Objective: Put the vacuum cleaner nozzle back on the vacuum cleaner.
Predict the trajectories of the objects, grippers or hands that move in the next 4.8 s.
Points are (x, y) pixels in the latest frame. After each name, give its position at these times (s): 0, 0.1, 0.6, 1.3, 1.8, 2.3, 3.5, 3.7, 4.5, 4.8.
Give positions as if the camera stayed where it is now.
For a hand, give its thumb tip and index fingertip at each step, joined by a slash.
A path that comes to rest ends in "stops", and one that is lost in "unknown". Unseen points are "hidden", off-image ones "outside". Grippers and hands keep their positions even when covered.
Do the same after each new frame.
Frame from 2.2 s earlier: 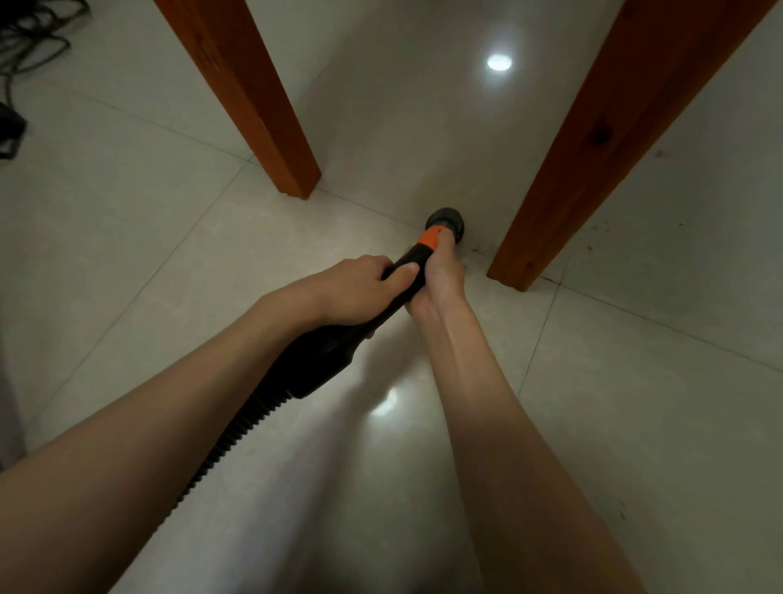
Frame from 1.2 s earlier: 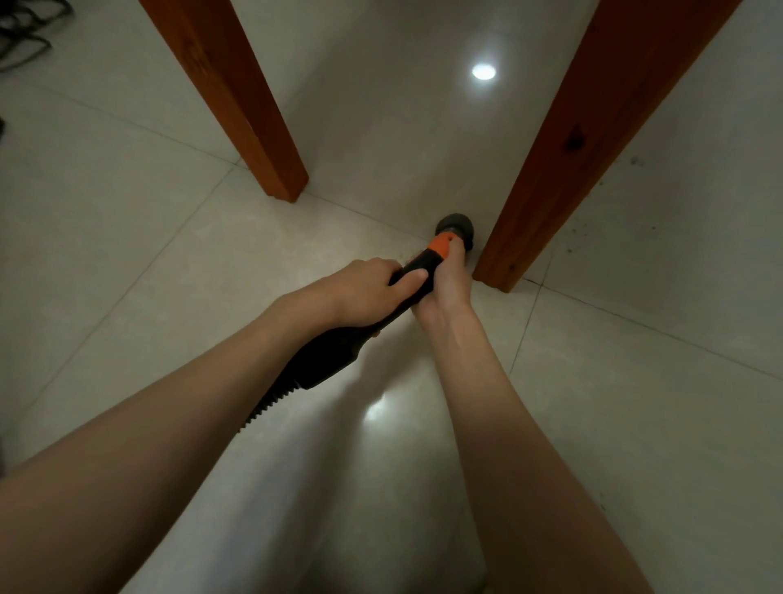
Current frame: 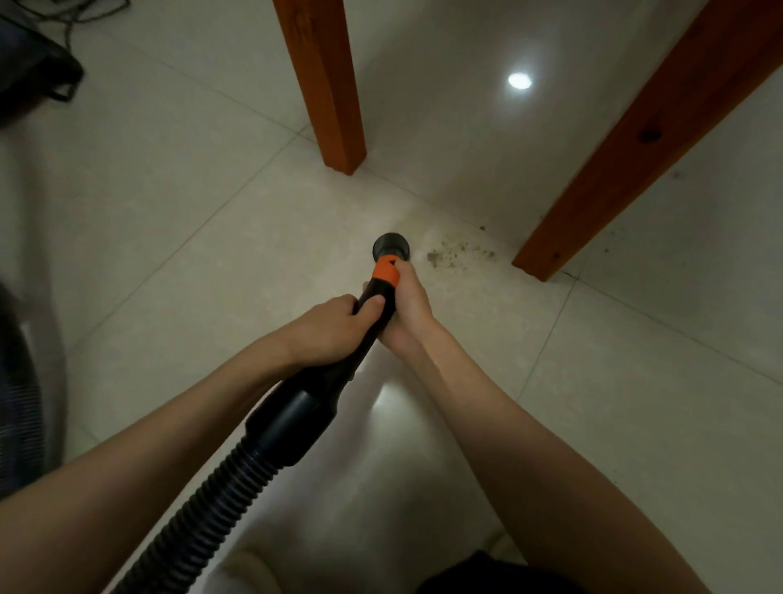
black vacuum hose wand with orange collar and round nozzle: (382, 287) (390, 297) (420, 296) (409, 305) (424, 317) (429, 259) (468, 256) (478, 260) (334, 302) (252, 289)
left hand: (386, 295)/(369, 331) (393, 303)/(374, 339) (424, 305)/(402, 334) (414, 314)/(393, 346) (436, 333)/(406, 362) (442, 269)/(417, 303) (483, 264)/(450, 295) (493, 270)/(461, 299) (344, 311)/(321, 343) (235, 311)/(239, 371)
right hand: (387, 260)/(372, 277) (401, 262)/(381, 282) (430, 266)/(407, 279) (429, 277)/(411, 294) (443, 286)/(425, 304) (439, 232)/(423, 246) (479, 230)/(458, 243) (491, 238)/(472, 251) (335, 266)/(321, 289) (256, 245)/(261, 275)

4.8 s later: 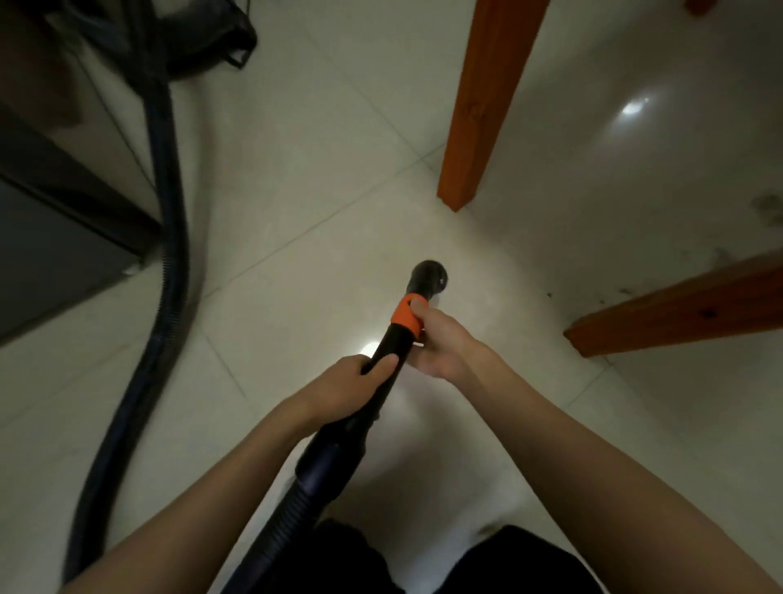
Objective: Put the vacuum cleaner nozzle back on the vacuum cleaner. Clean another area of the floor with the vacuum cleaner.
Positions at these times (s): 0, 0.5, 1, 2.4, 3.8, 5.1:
black vacuum hose wand with orange collar and round nozzle: (401, 333) hidden hidden outside outside outside
grey canister vacuum cleaner with orange knobs: (171, 27) (171, 27) (171, 27) outside outside outside
right hand: (408, 300)/(399, 315) outside unknown

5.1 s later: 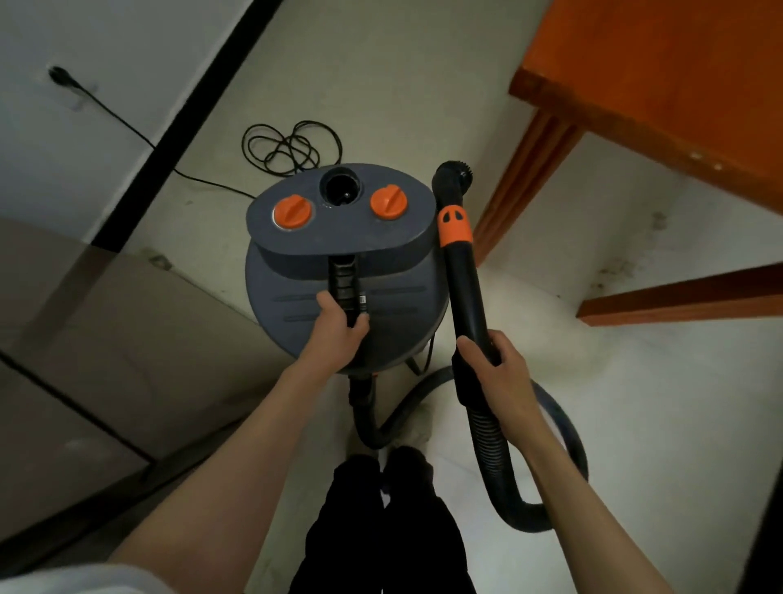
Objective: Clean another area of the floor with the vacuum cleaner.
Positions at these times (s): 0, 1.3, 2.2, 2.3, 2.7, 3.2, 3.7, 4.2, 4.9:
black vacuum hose wand with orange collar and round nozzle: (459, 257) (737, 558) (744, 580) outside outside outside outside outside outside
grey canister vacuum cleaner with orange knobs: (347, 263) (541, 482) (558, 514) (550, 521) (549, 536) (556, 523) (652, 527) (714, 499) (717, 462)
left hand: (364, 308)/(341, 303) (600, 560)/(551, 534) (609, 562)/(605, 492) (598, 568)/(600, 498) (563, 592)/(567, 579) (594, 558)/(569, 533) (682, 546)/(679, 567) (749, 511)/(755, 549) (772, 482)/(737, 489)
right hand: (459, 337)/(462, 341) outside outside outside outside outside outside outside outside

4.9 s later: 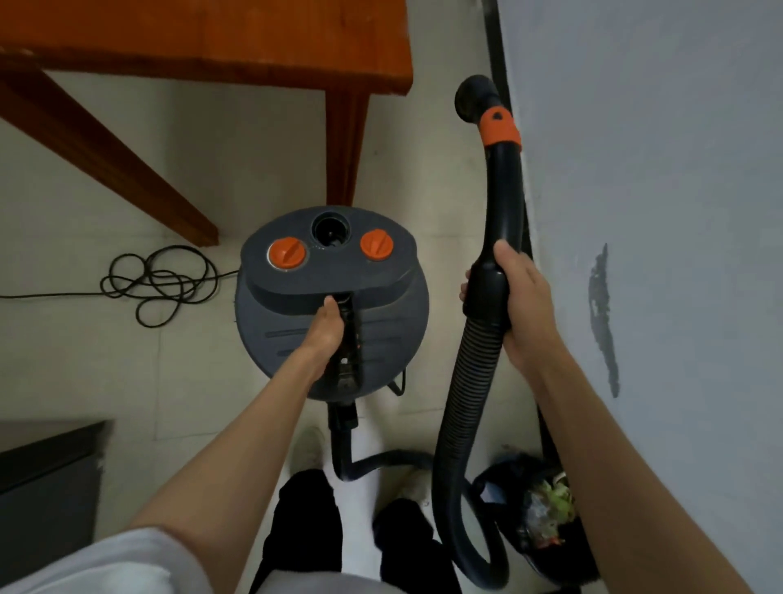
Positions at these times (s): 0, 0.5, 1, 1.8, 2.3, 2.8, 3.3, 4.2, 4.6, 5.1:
black vacuum hose wand with orange collar and round nozzle: (504, 163) outside outside outside outside outside outside outside (431, 64) (410, 142)
grey canister vacuum cleaner with orange knobs: (332, 298) (293, 444) stops
left hand: (329, 290)/(347, 309) (401, 292)/(391, 300) (649, 153)/(619, 136) outside outside outside outside outside (427, 56)/(424, 65) (404, 137)/(406, 135)
right hand: (489, 244)/(480, 258) (640, 101)/(618, 127) (644, 9)/(617, 35) outside outside outside outside outside (444, 39)/(446, 45) (391, 152)/(398, 147)

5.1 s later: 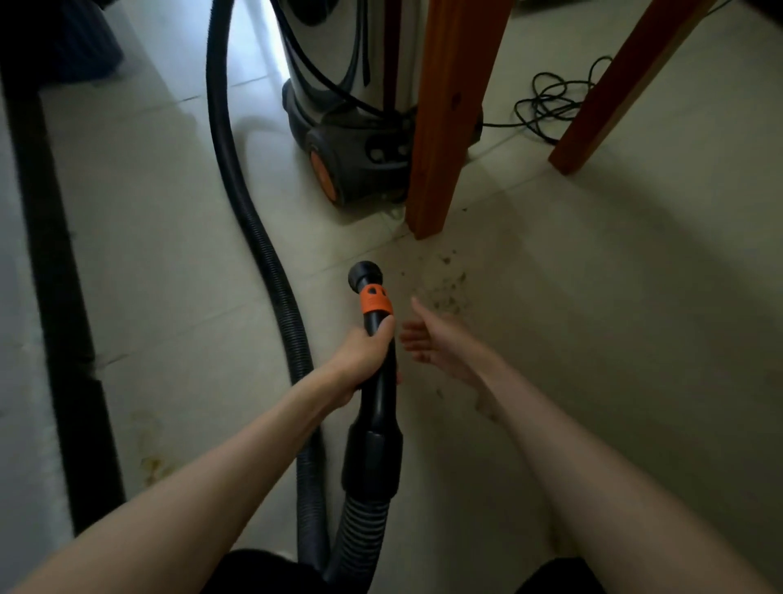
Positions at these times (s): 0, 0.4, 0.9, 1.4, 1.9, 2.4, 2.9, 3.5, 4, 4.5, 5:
black vacuum hose wand with orange collar and round nozzle: (377, 320) (424, 334) (468, 363) (463, 332) (450, 332) (443, 354) (422, 392) (466, 397) (463, 387) (433, 381) (412, 317)
left hand: (395, 317)/(394, 341) (442, 336)/(439, 359) (480, 386)/(478, 409) (473, 365)/(473, 392) (455, 361)/(461, 391) (454, 386)/(461, 409) (426, 417)/(423, 427) (470, 435)/(463, 456) (460, 422)/(453, 443) (433, 411)/(421, 423) (413, 340)/(400, 358)
right hand: (407, 299)/(398, 329) (409, 303)/(407, 320) (456, 326)/(446, 347) (449, 297)/(439, 318) (437, 297)/(429, 318) (426, 323)/(418, 342) (402, 361)/(395, 382) (455, 363)/(446, 385) (463, 347)/(448, 372) (432, 339)/(417, 363) (416, 284)/(402, 303)

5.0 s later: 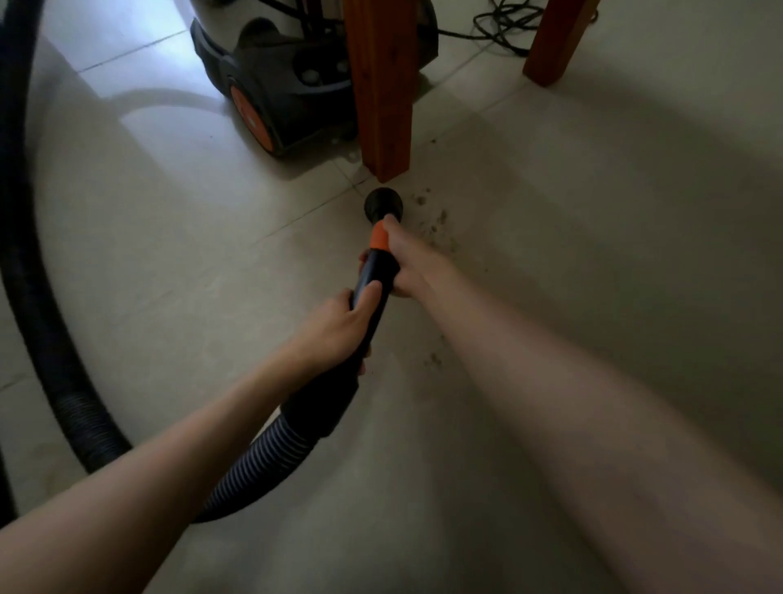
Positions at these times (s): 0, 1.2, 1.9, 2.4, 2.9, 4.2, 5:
black vacuum hose wand with orange collar and round nozzle: (379, 257) (411, 213) (351, 275) (376, 263) (412, 240) (371, 300) (421, 269)
left hand: (381, 280)/(370, 312) (416, 222)/(398, 255) (355, 263)/(338, 316) (387, 258)/(367, 303) (423, 240)/(397, 281) (382, 294)/(360, 330) (437, 267)/(409, 318)
right hand: (379, 217)/(366, 247) (421, 180)/(399, 202) (359, 232)/(350, 249) (393, 227)/(377, 246) (427, 207)/(406, 229) (388, 259)/(368, 276) (440, 234)/(417, 252)

